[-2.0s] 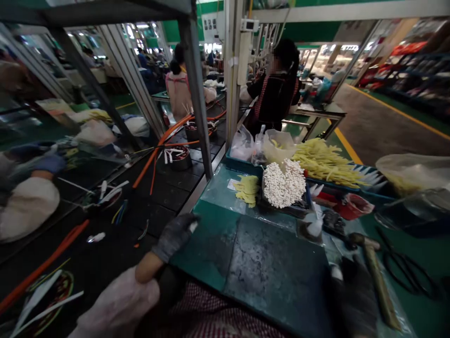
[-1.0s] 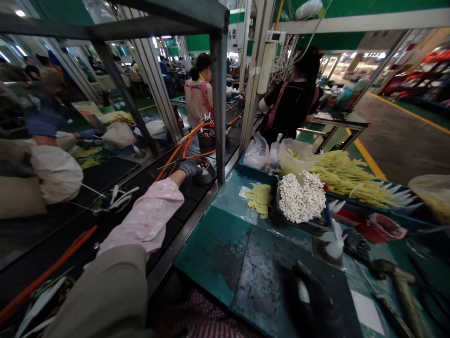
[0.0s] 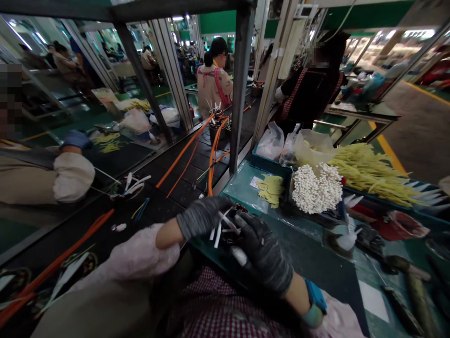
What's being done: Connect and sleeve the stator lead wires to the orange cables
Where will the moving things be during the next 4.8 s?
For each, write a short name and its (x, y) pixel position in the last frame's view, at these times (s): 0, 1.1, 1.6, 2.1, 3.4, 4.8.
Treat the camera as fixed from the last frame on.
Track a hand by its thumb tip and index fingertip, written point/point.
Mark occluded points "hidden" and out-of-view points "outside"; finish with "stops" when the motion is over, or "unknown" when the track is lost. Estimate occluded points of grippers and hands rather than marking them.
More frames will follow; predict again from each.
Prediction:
stator with white-sleeved leads and orange cables: (232, 225) (263, 239) (266, 239) (270, 239) (264, 244) (270, 249)
left hand: (222, 213)/(234, 206) (197, 267)/(193, 263) (197, 213)/(201, 206) (168, 205)/(170, 206) unknown
right hand: (233, 247)/(234, 216) (269, 330)/(264, 298) unknown

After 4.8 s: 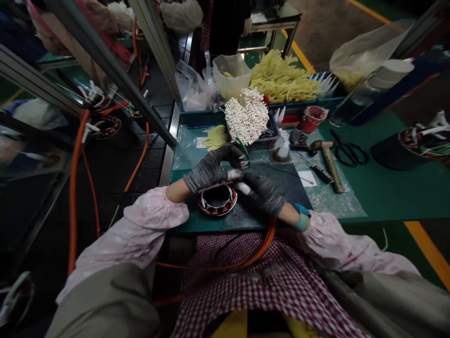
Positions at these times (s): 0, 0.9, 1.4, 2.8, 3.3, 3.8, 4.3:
yellow insulation paper piece: hidden hidden hidden hidden (212, 139) (232, 201) (233, 207)
left hand: (242, 174)/(241, 164) (228, 181)/(237, 165) (238, 184)/(246, 178) (193, 155)/(196, 153) (214, 149)/(216, 149) (228, 221)/(230, 202) (220, 214)/(233, 203)
right hand: (236, 184)/(230, 178) (235, 181)/(227, 167) (244, 178)/(236, 170) (238, 199)/(233, 197) (228, 212)/(226, 208) (240, 193)/(234, 180) (249, 191)/(241, 193)

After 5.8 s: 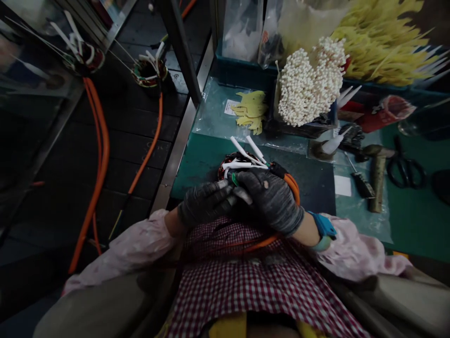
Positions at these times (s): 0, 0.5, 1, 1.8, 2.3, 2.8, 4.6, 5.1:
stator with white-sleeved leads and orange cables: (238, 176) (241, 178) (244, 192) (261, 196) (258, 203) (272, 193) (277, 193) (260, 187)
left hand: (227, 201)/(232, 200) (237, 175)/(247, 156) (235, 216)/(243, 175) (250, 215)/(271, 181) (259, 222)/(245, 181) (269, 209)/(267, 171) (270, 209)/(276, 172) (269, 209)/(245, 173)
right hand: (232, 187)/(230, 179) (230, 192)/(228, 188) (236, 214)/(222, 212) unknown

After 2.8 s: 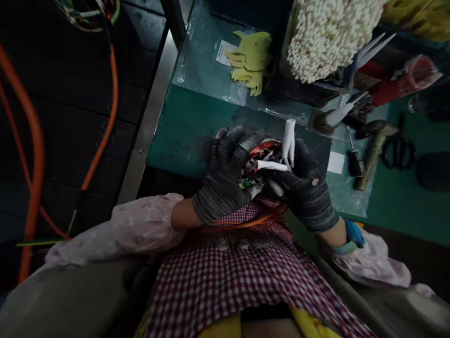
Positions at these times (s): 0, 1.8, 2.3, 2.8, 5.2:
stator with white-sleeved leads and orange cables: (264, 165) (269, 165) (251, 158) (259, 160) (244, 133)
black-handled pick tool: (355, 162) (355, 162) (355, 162) (346, 163) hidden
left hand: (258, 183)/(262, 136) (259, 183)/(273, 137) (259, 183)/(235, 138) (264, 177)/(254, 136) (244, 150)/(243, 148)

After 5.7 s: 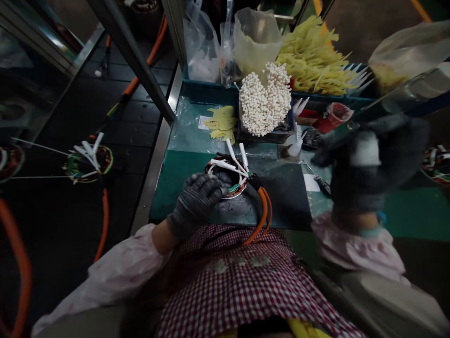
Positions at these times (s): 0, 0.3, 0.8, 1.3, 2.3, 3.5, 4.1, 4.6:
thin white tie: hidden hidden hidden hidden hidden hidden (247, 199) (234, 204)
left hand: (215, 197)/(227, 192) (235, 197)/(232, 192) (231, 196)/(233, 191) (231, 196)/(234, 191) (233, 193)/(229, 192) (214, 195)/(209, 192) (218, 199)/(214, 193) (223, 197)/(216, 191)
right hand: (349, 128)/(344, 125) (279, 200)/(261, 183) (231, 189)/(230, 180) (233, 188)/(228, 186) unknown

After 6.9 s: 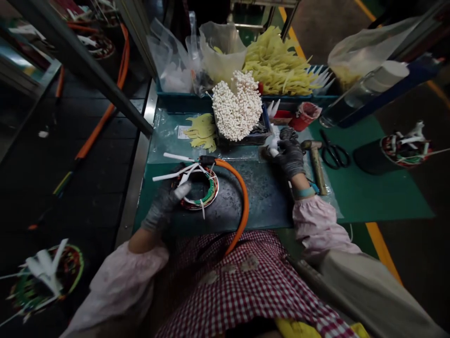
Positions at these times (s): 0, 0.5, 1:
stator with white-sleeved leads and orange cables: (198, 187) (197, 189) (203, 208)
thin white tie: (203, 209) (200, 221) (220, 250)
small white glue bottle: (273, 146) (222, 214) (224, 227)
left hand: (192, 184)/(191, 165) (196, 186)/(193, 165) (196, 223)/(200, 195)
right hand: (271, 149)/(273, 144) (226, 218)/(227, 206) (219, 230)/(222, 220)

